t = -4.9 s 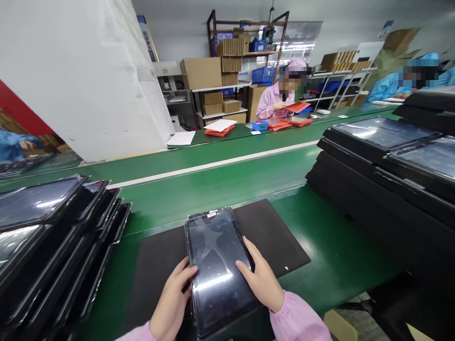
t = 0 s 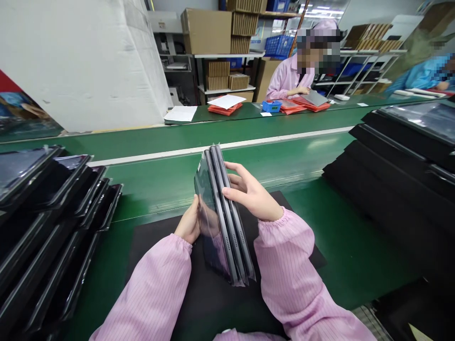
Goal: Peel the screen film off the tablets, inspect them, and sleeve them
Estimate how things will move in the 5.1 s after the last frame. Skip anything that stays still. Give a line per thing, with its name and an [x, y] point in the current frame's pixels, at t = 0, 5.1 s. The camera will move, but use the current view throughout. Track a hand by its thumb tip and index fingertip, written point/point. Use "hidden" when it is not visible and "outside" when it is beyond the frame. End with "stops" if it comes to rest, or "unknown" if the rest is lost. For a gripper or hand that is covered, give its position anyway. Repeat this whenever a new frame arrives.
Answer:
dark tablet in clear sleeve: [213, 216] [199, 222]
dark tablet in clear sleeve: [227, 214] [206, 220]
dark tablet in clear sleeve: [235, 212] [253, 221]
left hand: [198, 194]/[208, 194] [193, 195]/[202, 202]
right hand: [219, 190]/[220, 166] [240, 271]/[237, 289]

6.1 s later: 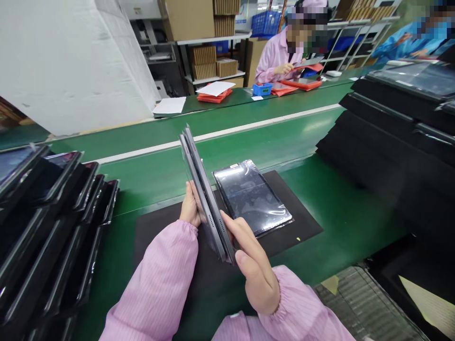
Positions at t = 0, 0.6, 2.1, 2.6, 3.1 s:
dark tablet in clear sleeve: [203, 199] [198, 198] [186, 206] [187, 206] [200, 202]
dark tablet in clear sleeve: [210, 196] [205, 196] [192, 202] [195, 206] [209, 200]
right hand: [236, 248]/[220, 210] [225, 258]/[211, 209] [210, 254]/[204, 230] [214, 239]/[203, 231] [230, 234]/[217, 231]

